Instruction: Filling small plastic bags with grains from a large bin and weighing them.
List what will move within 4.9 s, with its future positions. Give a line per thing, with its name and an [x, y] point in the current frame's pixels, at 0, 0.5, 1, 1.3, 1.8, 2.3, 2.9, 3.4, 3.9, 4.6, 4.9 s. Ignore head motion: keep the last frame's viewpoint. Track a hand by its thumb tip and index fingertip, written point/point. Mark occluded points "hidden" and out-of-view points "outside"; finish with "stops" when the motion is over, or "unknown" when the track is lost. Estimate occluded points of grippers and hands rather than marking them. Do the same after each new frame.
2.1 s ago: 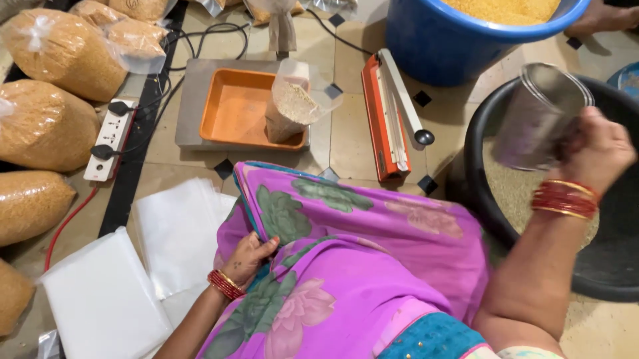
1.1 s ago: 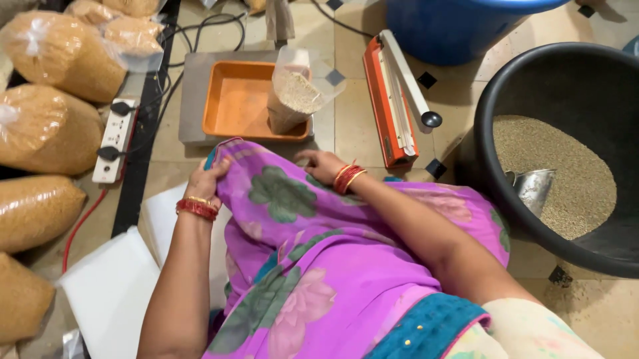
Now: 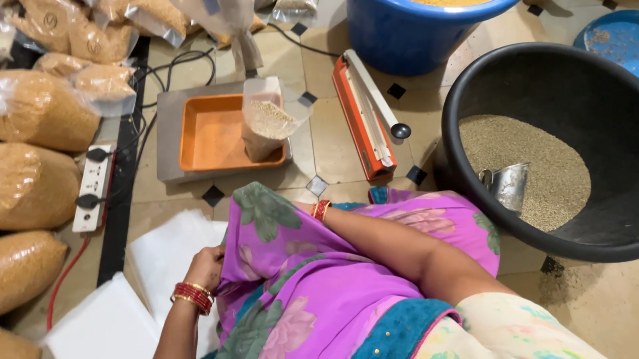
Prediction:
small clear grain bag: [268, 123] [268, 123] [268, 123] [268, 123] [268, 123] [268, 123] [268, 123] [268, 123] [250, 126] [337, 192] [339, 180]
left hand: [228, 256]/[231, 249] [238, 270]/[238, 265] [234, 188]/[230, 180] [253, 194]/[244, 204] [248, 196]/[241, 203] [224, 196]/[232, 195] [216, 206]/[218, 216] [261, 160]/[261, 128] [273, 127]/[255, 128] [344, 157]/[316, 161] [325, 167]/[310, 170]
right hand: [274, 215]/[267, 208] [284, 208]/[281, 209] [279, 98]/[272, 96] [268, 114]/[262, 104] [423, 48]/[422, 50] [363, 171]/[369, 168] [321, 232]/[323, 231] [311, 225]/[315, 221] [309, 216]/[310, 213] [369, 145]/[348, 149] [366, 160]/[363, 163]

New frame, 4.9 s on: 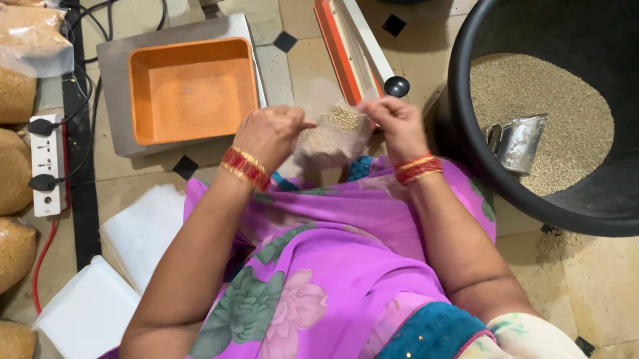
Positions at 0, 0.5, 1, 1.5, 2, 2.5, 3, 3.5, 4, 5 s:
small clear grain bag: [332, 132] [325, 133] [325, 139] [310, 144] [337, 120] [339, 101] stops
orange heat sealer with white lever: [352, 48] [352, 48] [352, 48] [352, 48] [352, 48] [352, 48] [352, 48] [348, 68] [352, 69] [354, 69]
left hand: [312, 124]/[294, 127] [298, 130]/[298, 128] [287, 126]/[290, 131] [279, 127]/[279, 127] [347, 177]/[346, 168] [331, 148]/[331, 141] [328, 143]/[329, 133] [333, 143]/[327, 135] [336, 129]/[330, 126] [325, 131]/[323, 137]
right hand: [366, 108]/[361, 112] [349, 122]/[351, 125] [355, 122]/[358, 128] [324, 141]/[329, 131] [362, 104]/[368, 105] [390, 85]/[395, 91] [411, 68]/[415, 74] [381, 92]/[398, 87] [379, 92]/[395, 87] [394, 85]/[400, 88]

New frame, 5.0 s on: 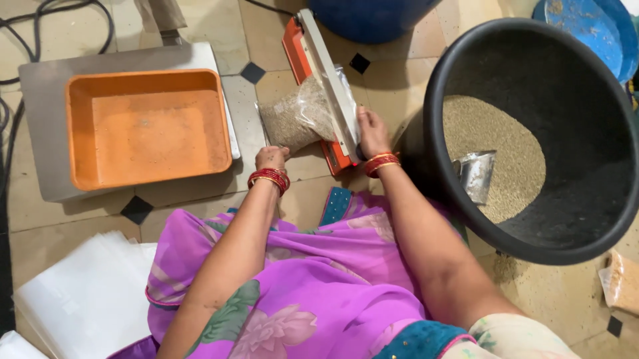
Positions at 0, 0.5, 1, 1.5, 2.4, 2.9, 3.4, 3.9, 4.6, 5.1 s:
small clear grain bag: [301, 114] [301, 117] [302, 114] [305, 134] [324, 108] hidden hidden hidden hidden hidden
small clear grain bag: hidden hidden hidden hidden hidden hidden [77, 266] [204, 166] [300, 213] [292, 200]
left hand: [287, 148]/[285, 154] [293, 147]/[275, 143] [289, 140]/[274, 139] [268, 120]/[282, 121] [199, 186]/[217, 169] [129, 301]/[85, 294] [88, 292]/[87, 291] [253, 210]/[249, 195] [267, 220]/[271, 216] [321, 235]/[307, 250]
right hand: [363, 107]/[366, 109] [336, 120]/[341, 113] [324, 125]/[311, 146] [310, 140]/[316, 155] [355, 69]/[314, 54] [258, 91]/[246, 95] [296, 179]/[287, 180] [316, 171]/[285, 162] [317, 170]/[309, 162] [449, 129]/[451, 125]

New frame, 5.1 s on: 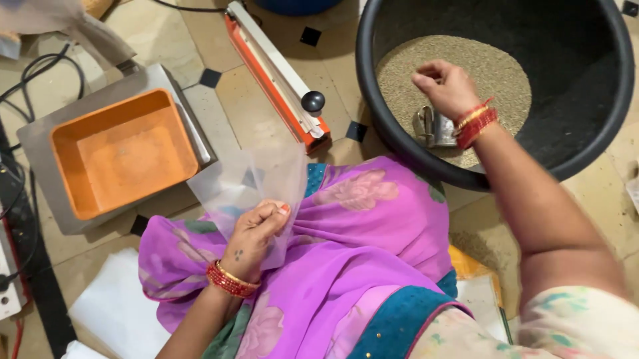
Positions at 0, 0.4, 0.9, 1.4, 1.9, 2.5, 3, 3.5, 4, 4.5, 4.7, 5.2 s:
steel mug: [442, 128] [444, 108] [516, 49] [445, 112] [419, 85] [457, 66] [353, 175] [289, 154] [384, 80] [454, 136] [445, 92] [356, 37]
small clear grain bag: [252, 189] [251, 190] [211, 170] [251, 171] [262, 177] [272, 182] [289, 148] [272, 170] [254, 165] [162, 126] [166, 122] [170, 119]
left hand: [287, 215]/[279, 231] [280, 204]/[282, 191] [262, 207]/[265, 175] [262, 209]/[265, 172] [263, 215]/[281, 197] [263, 198]/[269, 182] [278, 169]/[281, 157] [299, 180]/[262, 132] [230, 169]/[195, 119] [143, 132]/[102, 81] [170, 141]/[110, 99] [173, 139]/[128, 96]
right hand: [413, 77]/[420, 72] [397, 117]/[411, 127] [480, 106]/[484, 97] [432, 114]/[435, 107] [412, 92]/[412, 88] [512, 45]/[515, 53] [421, 140]/[417, 136] [278, 184]/[276, 164] [459, 40]/[461, 40] [445, 115]/[448, 119] [487, 68]/[488, 73] outside

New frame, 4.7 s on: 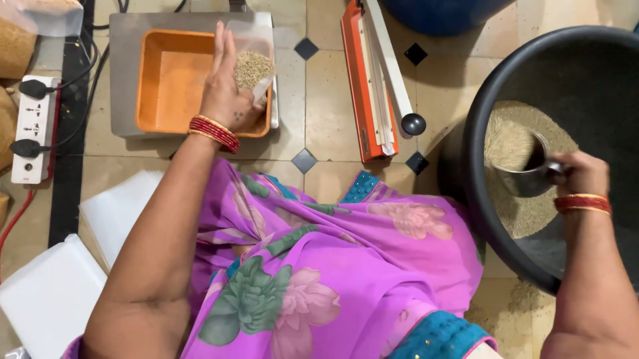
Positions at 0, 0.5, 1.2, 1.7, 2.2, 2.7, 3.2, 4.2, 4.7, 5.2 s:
steel mug: [519, 163] [511, 83] [318, 57] [579, 172] [547, 211] stops
small clear grain bag: [252, 70] [256, 68] [251, 61] [258, 75] [258, 75] [258, 75] [258, 75] [255, 69] [250, 67] [335, 137]
left hand: [251, 90]/[224, 26] [255, 90]/[239, 31] [254, 83]/[232, 29] [327, 192]/[330, 178] [320, 177]/[321, 172] [327, 171]/[326, 164] [328, 170]/[329, 164] [290, 89]/[266, 49] [262, 42]/[240, 56] [356, 98]/[327, 108]
right hand: [560, 158]/[559, 163] [597, 89]/[588, 71] [323, 36]/[337, 31] [612, 152]/[602, 157] [494, 148]/[492, 144] [542, 108]/[540, 123] [270, 19]/[282, 33] [342, 167]/[344, 159] [339, 165]/[339, 156] [374, 110]/[355, 110]

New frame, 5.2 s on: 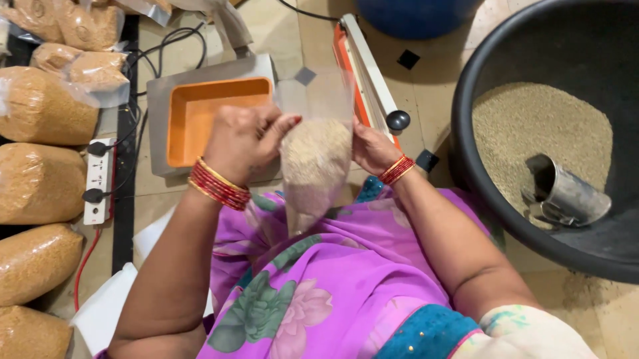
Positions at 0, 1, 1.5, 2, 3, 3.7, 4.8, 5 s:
small clear grain bag: [316, 155] [328, 162] [332, 169] [330, 153] [353, 134] [353, 128] stops
orange heat sealer with white lever: [367, 80] [367, 80] [367, 80] [367, 80] [367, 80] [365, 98] [369, 96] [376, 98]
left hand: [298, 119]/[282, 132] [292, 151]/[292, 153] [296, 155]/[301, 162] [313, 149]/[310, 137] [343, 179]/[344, 171] [348, 178]/[346, 167] [343, 150]/[327, 146] [342, 149]/[328, 147]
right hand: [350, 125]/[335, 129] [354, 149]/[357, 153] [358, 155]/[366, 161] [339, 148]/[351, 140] [434, 91]/[425, 101] [388, 118]/[401, 116] [409, 102]/[411, 102] [421, 110]/[414, 112]

